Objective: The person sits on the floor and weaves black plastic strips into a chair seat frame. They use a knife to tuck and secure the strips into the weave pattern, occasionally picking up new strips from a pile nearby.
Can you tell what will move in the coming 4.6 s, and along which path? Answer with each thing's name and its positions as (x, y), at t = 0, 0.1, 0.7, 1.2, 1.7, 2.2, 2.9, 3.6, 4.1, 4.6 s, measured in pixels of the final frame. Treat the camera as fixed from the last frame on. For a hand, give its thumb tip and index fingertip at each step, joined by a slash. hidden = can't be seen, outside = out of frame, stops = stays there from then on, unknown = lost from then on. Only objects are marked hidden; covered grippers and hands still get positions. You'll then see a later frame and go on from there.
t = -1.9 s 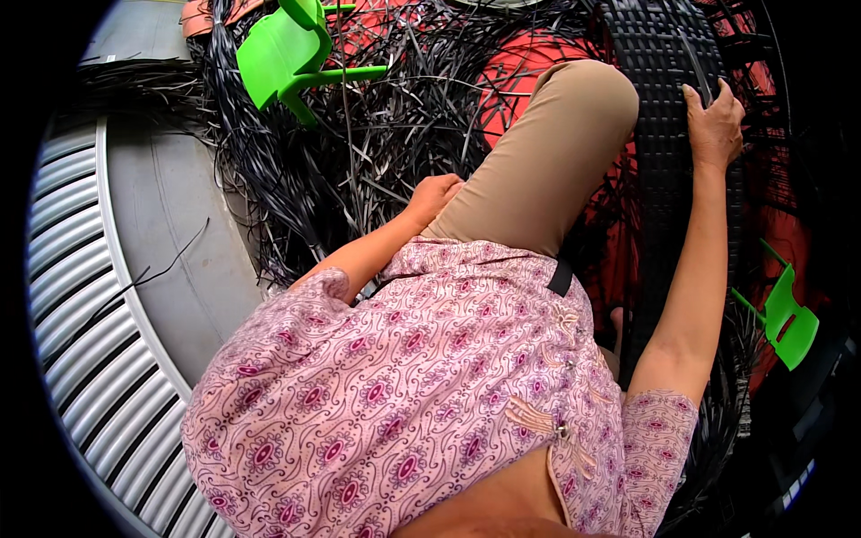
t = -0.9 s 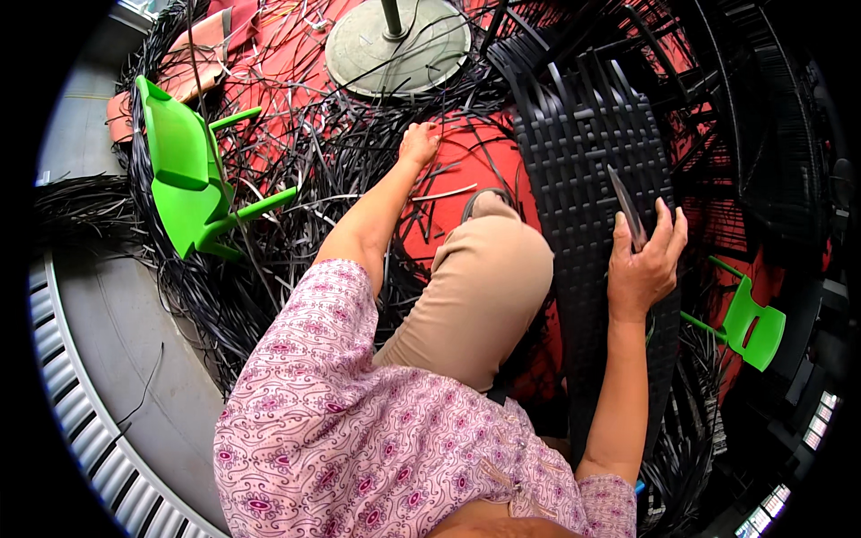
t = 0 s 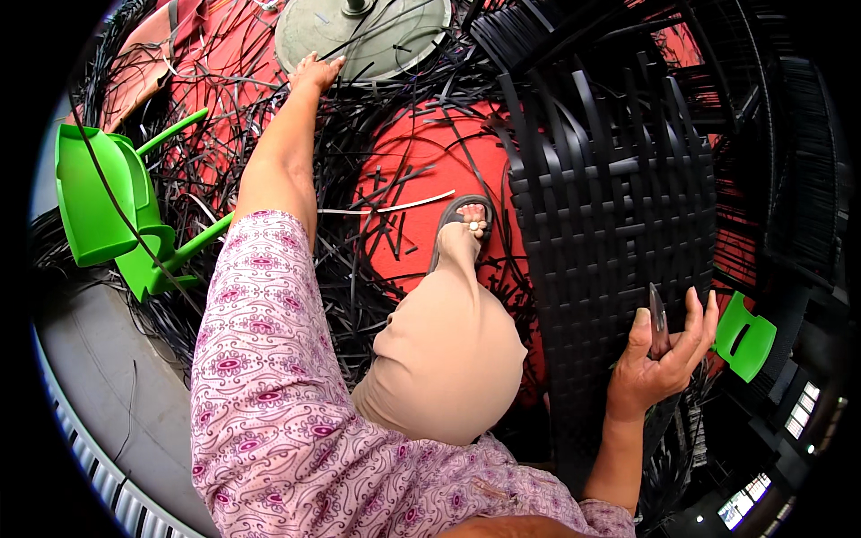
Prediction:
black woven seat panel: (605, 269) (603, 267) (608, 264) (602, 274) (595, 347) stops
flat metal knife: (657, 320) (652, 319) (656, 318) (643, 279) (726, 405) outside outside hidden hidden hidden
long black plastic strip: hidden hidden (360, 33) (414, 170) (470, 233) (609, 410) (615, 486) (609, 500) (619, 487) (623, 461)
left hand: (343, 60)/(324, 63) (351, 68)/(328, 72) (357, 62)/(332, 61) (361, 257)/(373, 263) (219, 196)/(242, 169) (578, 433)/(618, 389) (599, 488)/(601, 474) (588, 500)/(593, 488) (584, 492)/(587, 481) (580, 471)/(583, 461)
right hand: (648, 305)/(698, 289) (646, 305)/(696, 290) (640, 304)/(697, 285) (640, 296)/(694, 282) (685, 426)/(701, 393) outside outside outside outside outside

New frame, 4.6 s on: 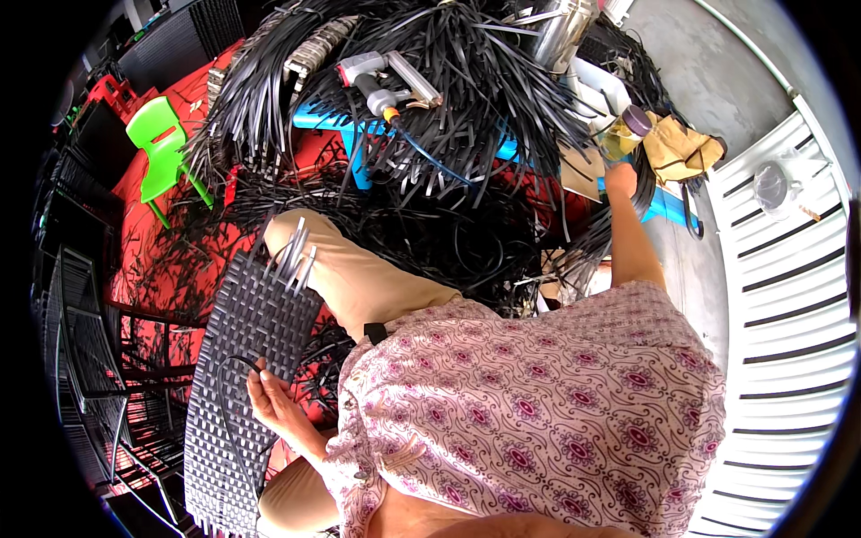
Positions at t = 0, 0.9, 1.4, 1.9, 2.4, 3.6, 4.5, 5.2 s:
long black plastic strip: (221, 397) (232, 399) (227, 401) (217, 405) (217, 407) (220, 404) (309, 370) (239, 448)
pink-handled scissors: hidden hidden hidden hidden (458, 98) (532, 28) (552, 107) hidden
left hand: (263, 374)/(262, 364) (281, 379)/(281, 368) (283, 380)/(284, 371) (280, 387)/(284, 378) (279, 390)/(280, 379) (287, 380)/(292, 372) (311, 377)/(311, 374) (282, 503)/(285, 510)
right hand: (614, 168)/(616, 169) (492, 110)/(499, 105) (453, 104)/(460, 101) (453, 112)/(466, 108) (470, 108)/(486, 108) (562, 45)/(553, 57) (429, 94)/(429, 78) (246, 358)/(246, 340)

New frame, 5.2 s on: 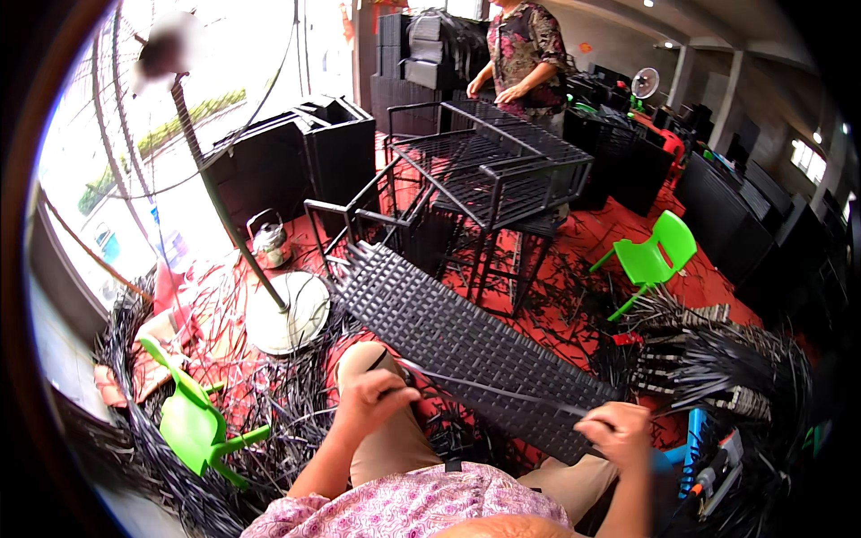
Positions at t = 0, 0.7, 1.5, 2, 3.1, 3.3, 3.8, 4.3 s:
long black plastic strip: (491, 390) (451, 430) (427, 415) (463, 378) (435, 335) (444, 328) (471, 386) (547, 386)
left hand: (416, 398)/(403, 393) (354, 356)/(344, 358) (395, 370)/(382, 374) (365, 318)/(349, 290) (259, 224)/(241, 212) (298, 217)/(279, 201) (369, 296)/(364, 291) (482, 362)/(483, 354)
right hand: (577, 427)/(588, 427) (698, 462)/(704, 464) (742, 453)/(743, 470) (719, 459)/(725, 470) (680, 407)/(680, 410) (683, 418)/(683, 421) (751, 430)/(751, 441) unknown

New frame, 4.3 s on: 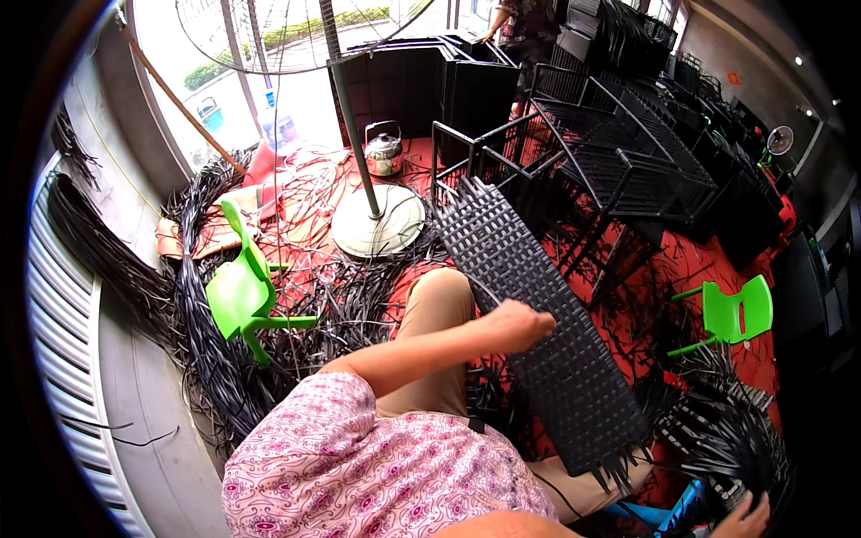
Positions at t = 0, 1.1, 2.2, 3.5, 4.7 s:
long black plastic strip: (592, 383) (535, 393) (558, 423) (501, 410) (571, 352)
left hand: (545, 334)/(548, 327) (501, 305)/(497, 297) (544, 425)/(549, 412) (506, 347)/(505, 342) (78, 202)/(65, 214)

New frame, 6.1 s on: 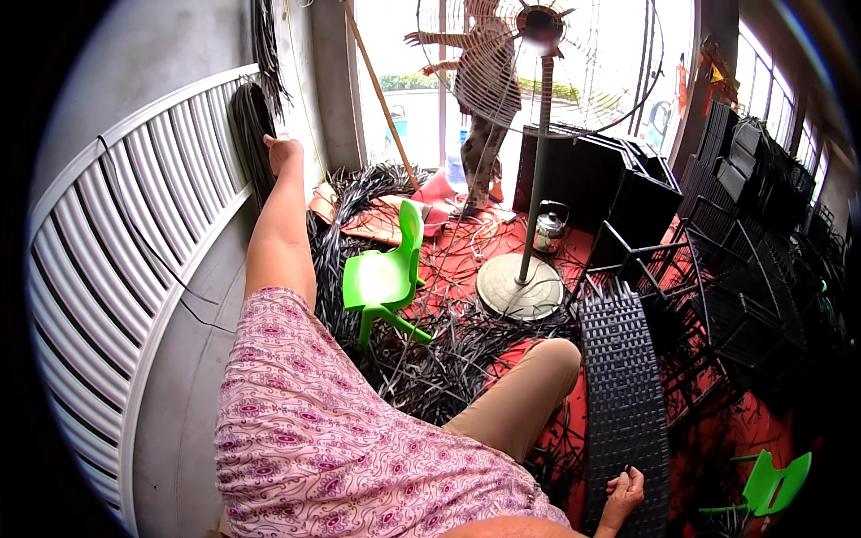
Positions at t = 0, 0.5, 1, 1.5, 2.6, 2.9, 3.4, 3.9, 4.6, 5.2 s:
black woven seat panel: (624, 403) (624, 403) (624, 403) (624, 403) (624, 403) (630, 462) (626, 459) (627, 461) (628, 465) (630, 457)
long black plastic strip: (627, 468) (628, 469) (629, 471) (629, 474) (575, 508) (578, 514) (577, 516) (595, 524) (607, 531) (606, 537)
left hand: (286, 143)/(262, 138) (277, 143)/(260, 152) (289, 177)/(271, 179) (347, 197)/(341, 198) (585, 497)/(578, 502) (591, 499)/(601, 498) (598, 490)/(622, 487) (593, 508)/(616, 509) (598, 519)/(618, 513) (596, 520)/(618, 516)
right hand: (627, 473)/(627, 469) (627, 474)/(626, 468) (627, 475)/(627, 469) (626, 480)/(625, 474) (564, 523)/(561, 518) (570, 525)/(568, 521) (570, 529)/(569, 527) (585, 534)/(590, 534) outside/(614, 536) outside/(616, 537)

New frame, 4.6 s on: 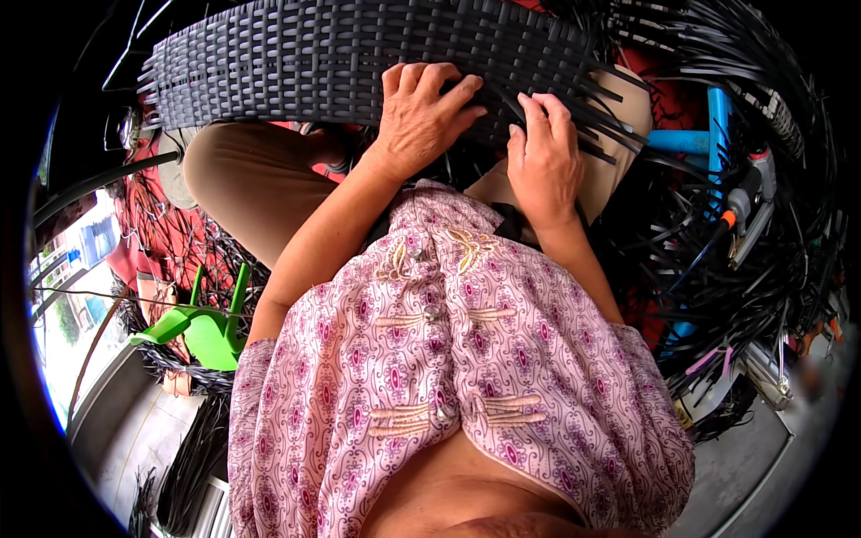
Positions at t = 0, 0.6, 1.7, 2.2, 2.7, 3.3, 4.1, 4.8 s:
black woven seat panel: (379, 62) (361, 59) (330, 56) (369, 56) (382, 60) (404, 42) (417, 72) (389, 77)
long black plastic strip: (509, 105) (522, 108) (530, 109) (539, 126) (543, 127) (567, 125) (606, 291) (522, 243)
pink-handled scissors: (714, 359) (714, 359) (714, 359) (714, 359) (714, 359) (714, 359) (729, 370) (719, 373)
left hand: (478, 112)/(481, 81) (479, 114)/(486, 83) (403, 94)/(390, 66) (394, 87)/(392, 64) (499, 115)/(520, 94) (525, 109)/(534, 95) (583, 129)/(597, 137) (566, 149)/(582, 146)
right hand: (517, 128)/(524, 100) (525, 116)/(529, 93) (529, 112)/(532, 92) (539, 143)/(540, 113) (541, 142)/(555, 109) (555, 125)/(563, 125) (725, 348)/(734, 346) (718, 372)/(711, 376)

